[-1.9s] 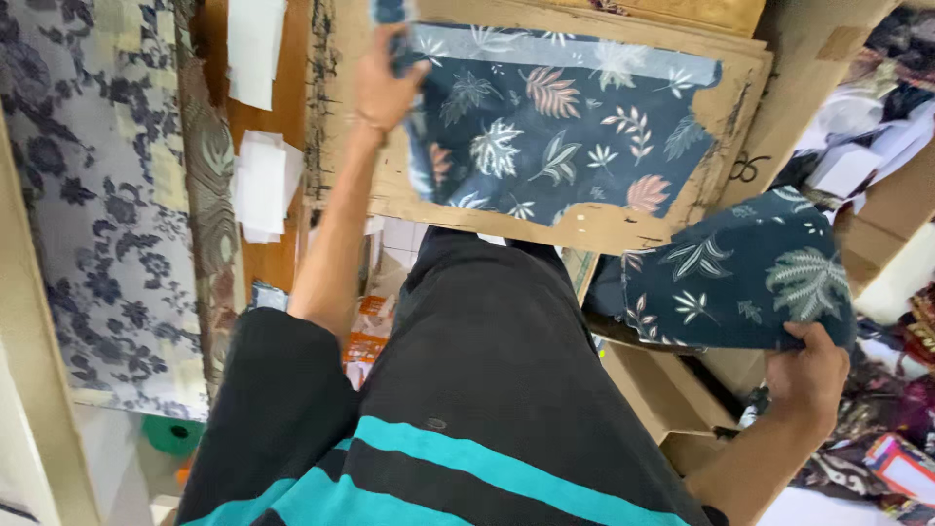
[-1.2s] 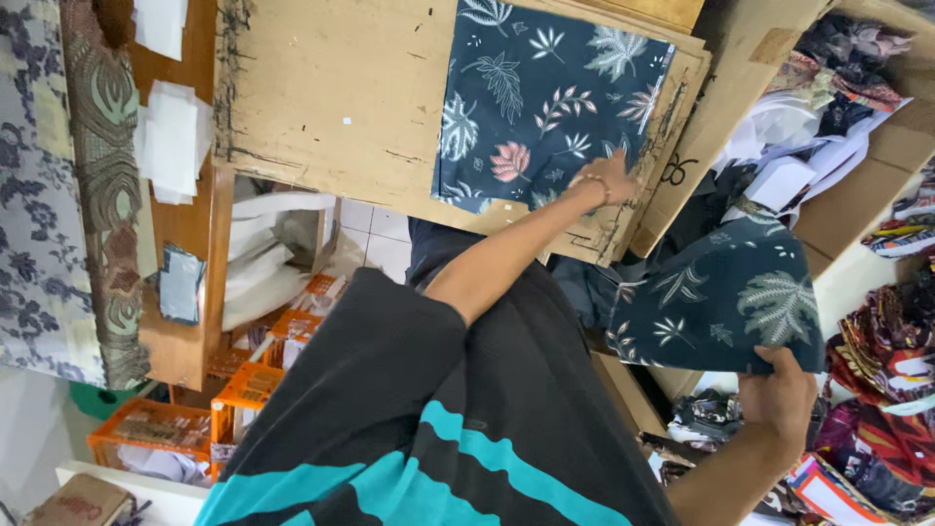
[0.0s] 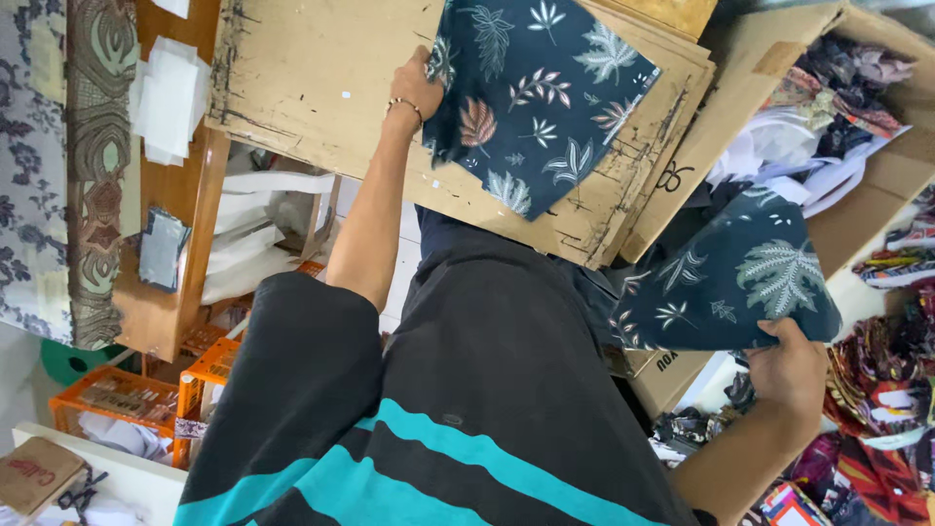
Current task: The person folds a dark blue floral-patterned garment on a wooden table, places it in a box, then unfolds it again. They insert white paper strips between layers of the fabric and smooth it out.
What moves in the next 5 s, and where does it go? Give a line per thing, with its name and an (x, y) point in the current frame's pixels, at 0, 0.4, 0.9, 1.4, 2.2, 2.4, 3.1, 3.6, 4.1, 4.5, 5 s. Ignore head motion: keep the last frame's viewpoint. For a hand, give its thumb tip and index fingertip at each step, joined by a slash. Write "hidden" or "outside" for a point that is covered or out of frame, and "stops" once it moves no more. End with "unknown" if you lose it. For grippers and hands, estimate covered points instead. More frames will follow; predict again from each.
large blue leaf-print fabric panel: (533, 99) (573, 113) (587, 115) (598, 125) stops
curved blue leaf-print fabric piece: (728, 275) (724, 271) (714, 259) (631, 202) (559, 215) (559, 230) (560, 230) (682, 354) (729, 346) (577, 197) (646, 164)
small gray-blue fabric pieces: (162, 248) (162, 248) (162, 248) (162, 248) (168, 240) (181, 230) (222, 218) (567, 182) (611, 172) (633, 169) hidden
left hand: (439, 77)/(433, 57) (536, 138)/(549, 99) (568, 193)/(565, 144) (326, 191)/(314, 184) (170, 255)/(156, 291) (175, 247)/(174, 266) (212, 215)/(203, 213) (556, 178)/(555, 160) (618, 224)/(603, 189) (599, 260)/(572, 207) (662, 171)/(648, 168)
right hand: (770, 324)/(772, 293) (768, 312)/(771, 287) (761, 304)/(753, 284) (681, 235)/(676, 203) (614, 241)/(615, 209) (607, 256)/(610, 225) (598, 278)/(599, 249) (702, 429)/(704, 414) (725, 376)/(715, 366) (548, 266)/(554, 240) (615, 272)/(654, 239)

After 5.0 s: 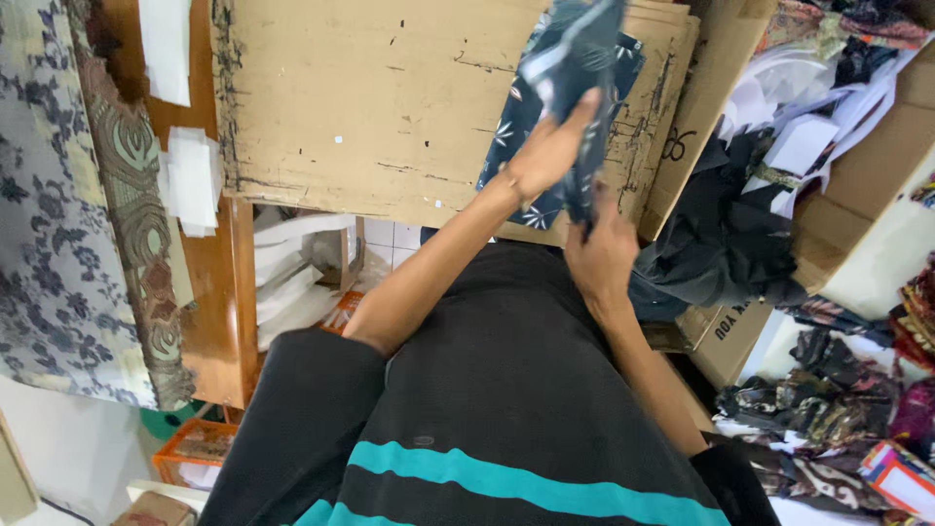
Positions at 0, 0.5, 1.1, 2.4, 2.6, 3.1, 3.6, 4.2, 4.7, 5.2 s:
large blue leaf-print fabric panel: (523, 139) (523, 139) (562, 66) (597, 110) (601, 107) (561, 99) (506, 142) (489, 83) (420, 115) (416, 108)
curved blue leaf-print fabric piece: (577, 95) (591, 114) (612, 104) hidden hidden hidden hidden hidden hidden hidden
red patterned tie strip with white tag: hidden hidden hidden hidden hidden hidden outside outside (474, 82) (468, 97)
left hand: (590, 98)/(589, 98) (576, 50)/(556, 32) (575, 80)/(571, 56) (571, 161)/(545, 133) (585, 148)/(565, 120) (551, 147)/(544, 92) outside outside (394, 134)/(392, 134) (393, 132)/(384, 138)
right hand: (579, 218)/(606, 173) (505, 185)/(526, 134) (506, 184)/(508, 157) (602, 119)/(640, 91) (598, 128)/(624, 108) (562, 103)/(559, 96) (515, 151)/(519, 144) (506, 110)/(511, 94) (435, 127)/(432, 105) (478, 102)/(480, 92)

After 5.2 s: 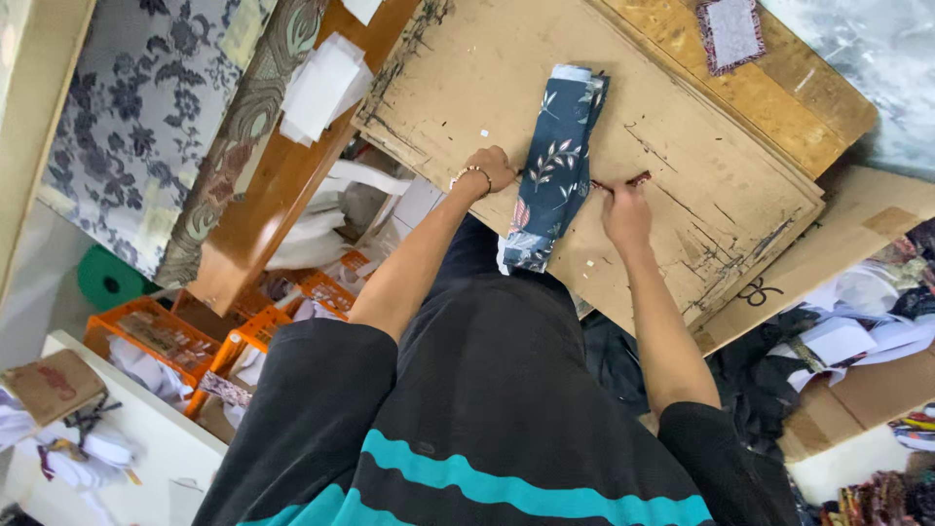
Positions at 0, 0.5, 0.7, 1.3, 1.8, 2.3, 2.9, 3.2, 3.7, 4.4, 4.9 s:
large blue leaf-print fabric panel: (555, 168) (555, 168) (556, 165) (561, 166) (549, 201) (543, 202) (546, 201) (545, 203) (562, 198) (557, 220) (566, 214)
red patterned tie strip with white tag: (599, 184) (590, 190) (548, 175) (549, 179) (547, 194) (543, 199) (551, 205) (552, 203) (576, 210) (556, 210) (551, 210)
left hand: (515, 168)/(499, 166) (525, 153)/(531, 163) (543, 168)/(554, 170) (556, 184)/(567, 202) (559, 197)/(555, 211) (549, 196)/(540, 212) (553, 198)/(547, 214) (548, 204)/(542, 207) (552, 243)/(552, 237) (565, 189)/(562, 193) (560, 202)/(565, 195)
right hand: (606, 194)/(611, 187) (605, 205)/(608, 205) (547, 187)/(558, 189) (539, 159)/(546, 169) (562, 192)/(560, 154) (554, 207)/(549, 191) (551, 209)/(545, 210) (566, 192)/(571, 208) (601, 167)/(608, 181) (572, 199)/(585, 212) (559, 181)/(554, 184)

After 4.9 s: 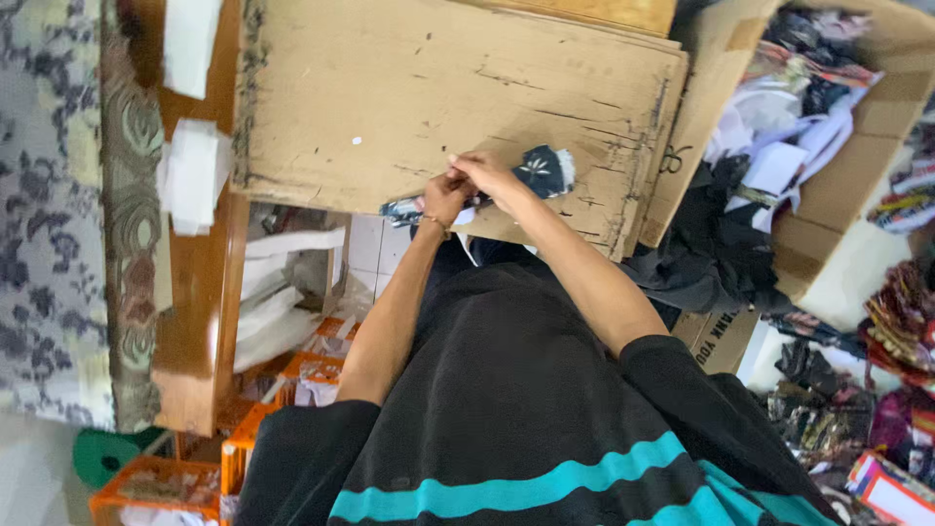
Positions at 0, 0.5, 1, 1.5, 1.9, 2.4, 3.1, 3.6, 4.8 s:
large blue leaf-print fabric panel: (479, 190) (508, 191) (510, 191) (506, 185) (514, 164) (513, 165) (837, 101) outside outside
red patterned tie strip with white tag: (465, 193) (460, 173) (478, 174) (478, 183) (485, 174) (483, 158) (742, 102) outside hidden
left hand: (471, 183)/(472, 175) (476, 186)/(466, 173) (476, 188)/(480, 171) (480, 189)/(481, 176) (482, 190)/(476, 192) (471, 168)/(475, 186) (788, 60)/(778, 57) (866, 43)/(829, 26) (765, 182)/(746, 174)
right hand: (453, 164)/(452, 169) (482, 196)/(476, 154) (476, 184)/(476, 166) (477, 185)/(477, 180) (501, 165)/(494, 151) (504, 179)/(508, 155) (665, 188)/(648, 177) outside outside

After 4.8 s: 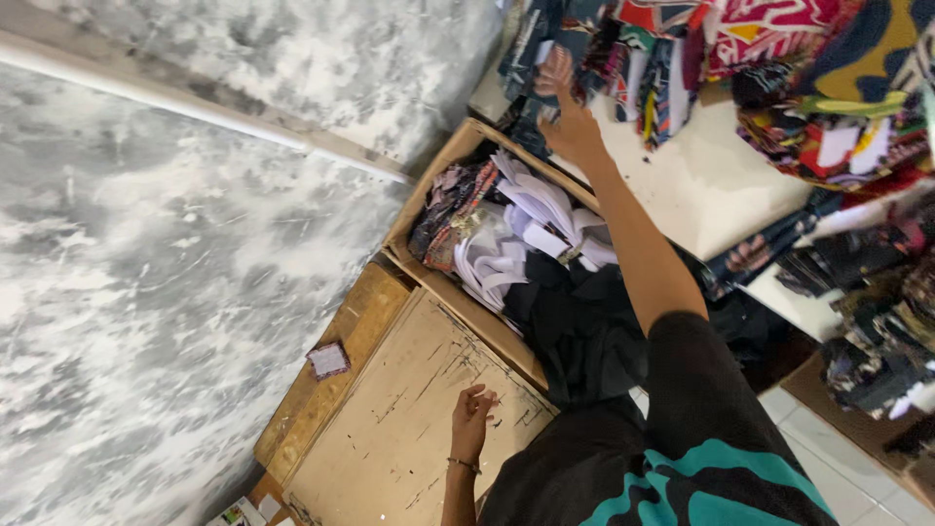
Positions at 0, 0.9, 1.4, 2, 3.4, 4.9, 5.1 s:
large blue leaf-print fabric panel: (544, 80) (525, 137) (525, 137) hidden hidden hidden hidden
narrow roll of blue leaf-print fabric: (757, 251) (793, 230) (634, 195) (387, 520) outside outside outside
dark tie strip with white tag: hidden hidden (682, 139) (405, 426) (445, 453) (444, 433) (443, 428)
left hand: (488, 394)/(486, 388) (518, 407)/(508, 397) (506, 371)/(507, 365) outside/(378, 515) outside outside outside
right hand: (545, 122)/(559, 83) (773, 237)/(762, 237) (601, 287)/(626, 255) outside outside outside outside

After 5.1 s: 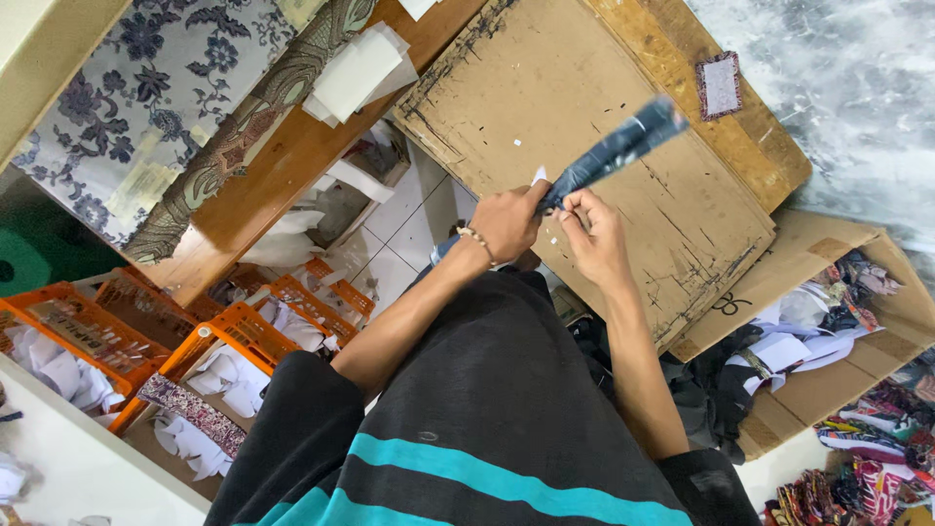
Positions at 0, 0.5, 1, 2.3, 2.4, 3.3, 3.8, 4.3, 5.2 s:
narrow roll of blue leaf-print fabric: (562, 187) (540, 182) (489, 197) (514, 150) (515, 148) (544, 164) stops
dark tie strip with white tag: (552, 205) (619, 188) (702, 240) (606, 64) (606, 64) (606, 64) hidden hidden hidden
white patch with purple patterned border: (719, 85) (719, 85) (719, 85) (711, 54) (721, 73) (716, 131) (716, 131) hidden hidden
left hand: (537, 216)/(542, 194) (532, 213)/(522, 186) (507, 184)/(502, 202) (520, 156)/(522, 160) (519, 155)/(521, 159) (528, 160)/(540, 172) (518, 203)/(521, 165) (507, 212)/(523, 174) (500, 200)/(524, 180)
right hand: (561, 212)/(564, 215) (681, 183)/(686, 175) (724, 213)/(727, 209) (686, 86)/(711, 61) (697, 103)/(722, 80) (567, 165)/(563, 171) (540, 202)/(569, 200) (535, 197)/(563, 192) (537, 213)/(562, 203)

